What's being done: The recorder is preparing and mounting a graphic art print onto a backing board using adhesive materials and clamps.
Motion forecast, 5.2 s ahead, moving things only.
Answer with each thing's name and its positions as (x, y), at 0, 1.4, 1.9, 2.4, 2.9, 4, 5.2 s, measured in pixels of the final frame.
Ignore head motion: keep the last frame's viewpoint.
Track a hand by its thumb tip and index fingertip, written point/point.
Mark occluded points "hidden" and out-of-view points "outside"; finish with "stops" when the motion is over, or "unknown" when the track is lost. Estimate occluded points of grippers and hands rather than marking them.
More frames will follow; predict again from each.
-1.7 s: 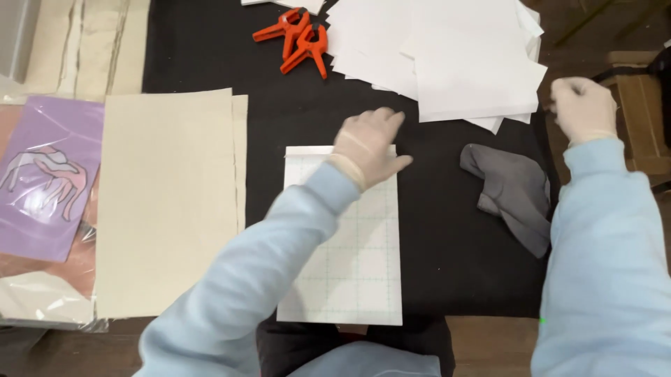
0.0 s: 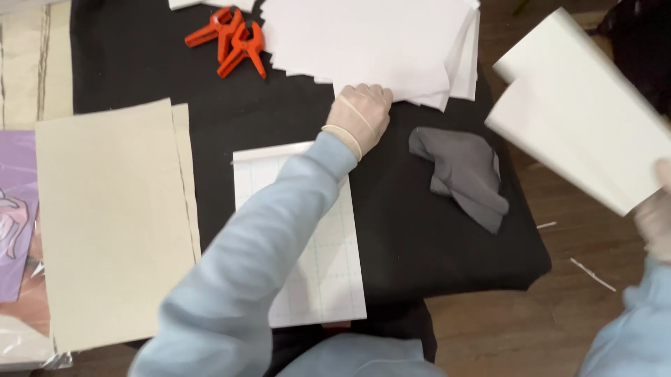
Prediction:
white grid-lined adhesive backing board: (312, 249) (300, 231) (313, 228) (321, 227) (328, 221) (328, 227) (272, 274)
long white board strip: (587, 89) hidden (386, 294) (395, 285) (395, 271) (396, 272) hidden
shorter white rectangular board: (571, 147) (403, 248) stops
left hand: (379, 111)/(377, 106) (266, 306)/(274, 282) (300, 324)/(289, 286) (302, 329)/(291, 289) (293, 333)/(280, 292) (283, 335)/(276, 296) (225, 370)/(201, 334)

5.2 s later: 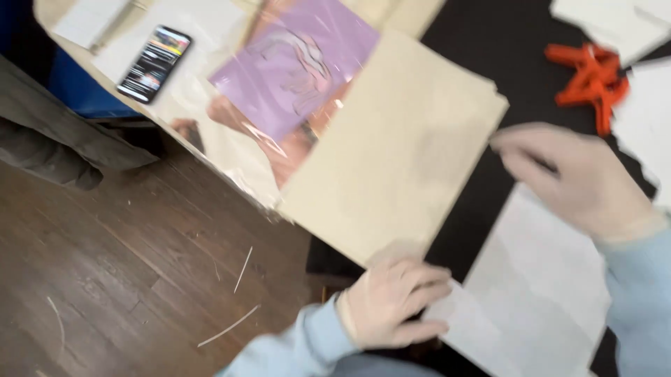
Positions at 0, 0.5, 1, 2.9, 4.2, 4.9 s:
white grid-lined adhesive backing board: (529, 293) hidden hidden outside hidden hidden
purple art print: (296, 65) (296, 65) (326, 56) outside (585, 303) (558, 301)
left hand: (440, 330)/(445, 287) (366, 299)/(369, 302) (356, 298)/(364, 291) outside (521, 291)/(531, 255) (461, 360)/(496, 332)
right hand: (505, 166)/(500, 146) outside (384, 12)/outside outside (635, 372)/(646, 358) outside

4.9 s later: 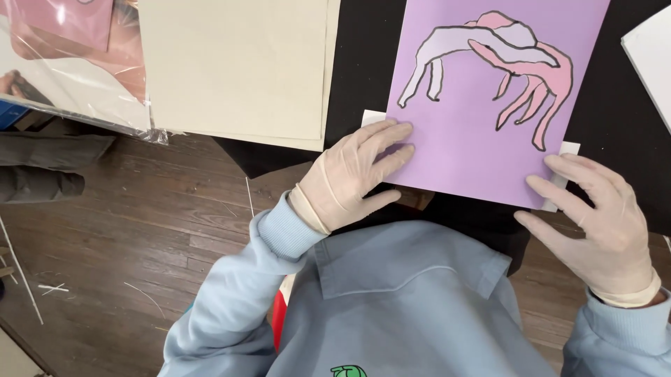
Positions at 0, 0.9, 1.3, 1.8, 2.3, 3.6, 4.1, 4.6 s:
purple art print: (493, 79) (495, 66) (492, 70) (487, 76) (486, 75) (489, 87) (480, 113) (474, 126)
left hand: (393, 195)/(409, 147) (399, 188)/(420, 144) (396, 186)/(415, 143) (390, 185)/(410, 144) (389, 186)/(410, 145) (388, 178)/(419, 138) (384, 173)/(415, 134) (365, 166)/(409, 132)
right hand: (524, 215)/(534, 178) (531, 209)/(541, 176) (531, 208)/(536, 175) (526, 208)/(534, 174) (527, 209)/(533, 176) (534, 207)/(542, 169) (539, 197)/(543, 169) (539, 193)/(543, 164)

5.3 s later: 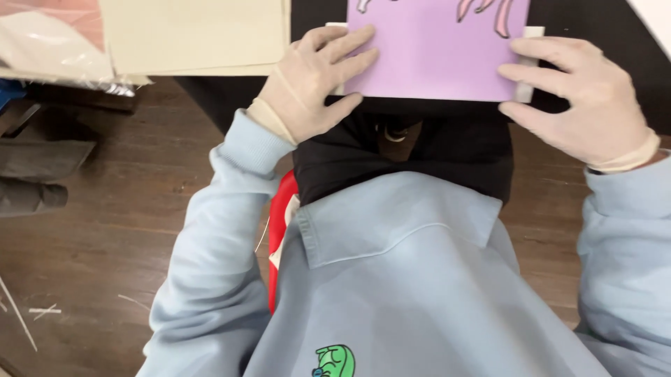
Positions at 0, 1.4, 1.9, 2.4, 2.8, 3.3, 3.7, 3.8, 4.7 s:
purple art print: (433, 37) outside outside (454, 14) (444, 19) (457, 36) (451, 37) (447, 35) (445, 21)
left hand: (355, 98)/(375, 51) (394, 72)/(402, 31) (413, 61)/(409, 40) (416, 32)/outside (404, 56)/outside (413, 38)/(419, 1) (417, 51)/outside (417, 53)/outside (417, 52)/outside
right hand: (507, 106)/(506, 69) (488, 105)/(507, 78) (479, 95)/(479, 49) (470, 107)/(477, 74) (468, 100)/(472, 69) (486, 116)/(497, 101) (477, 116)/(478, 90) (470, 107)/(465, 72) (458, 84)/(458, 38)

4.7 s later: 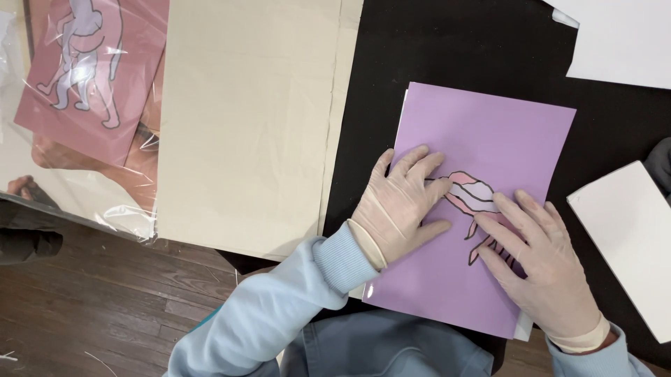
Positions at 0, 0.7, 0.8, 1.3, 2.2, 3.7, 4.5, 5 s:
purple art print: (469, 204) (467, 203) (467, 204) (474, 193) (457, 227) (460, 215) (456, 215) (452, 207)
left hand: (444, 226)/(446, 181) (443, 227)/(446, 181) (443, 227)/(446, 181) (445, 220)/(451, 180) (387, 295)/(402, 273) (402, 276)/(409, 266) (449, 200)/(454, 146) (442, 194)/(449, 151)
right hand: (478, 256)/(479, 219) (479, 256)/(477, 221) (480, 255)/(477, 220) (489, 252)/(489, 216) (475, 244)/(477, 212) (468, 236)/(478, 206) (465, 262)/(468, 222) (455, 261)/(459, 220)

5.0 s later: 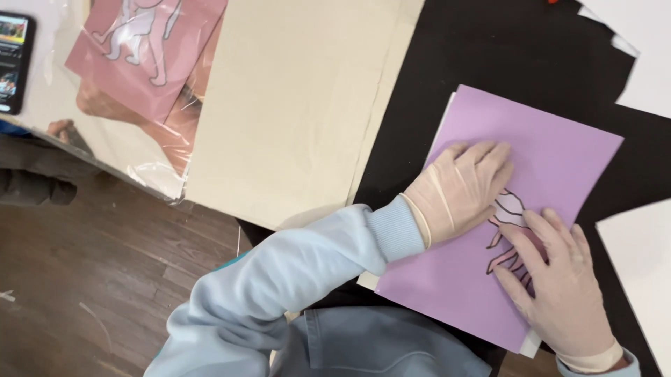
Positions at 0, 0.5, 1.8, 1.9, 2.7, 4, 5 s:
purple art print: (501, 215) (494, 215) (509, 197) stops
shorter white rectangular board: (644, 272) (644, 272) (553, 313) (501, 306) (468, 274) stops
left hand: (492, 201)/(506, 159) (503, 229)/(520, 194) (473, 214)/(482, 211) (457, 214)/(484, 210) (456, 256)/(486, 207) (462, 253)/(492, 204) (462, 257)/(490, 208)
right hand: (495, 270)/(506, 229) (500, 270)/(513, 229) (588, 376)/(595, 329) (532, 367)/(526, 315) (495, 331)/(492, 286) (534, 345)/(531, 301) (577, 327)/(562, 305)

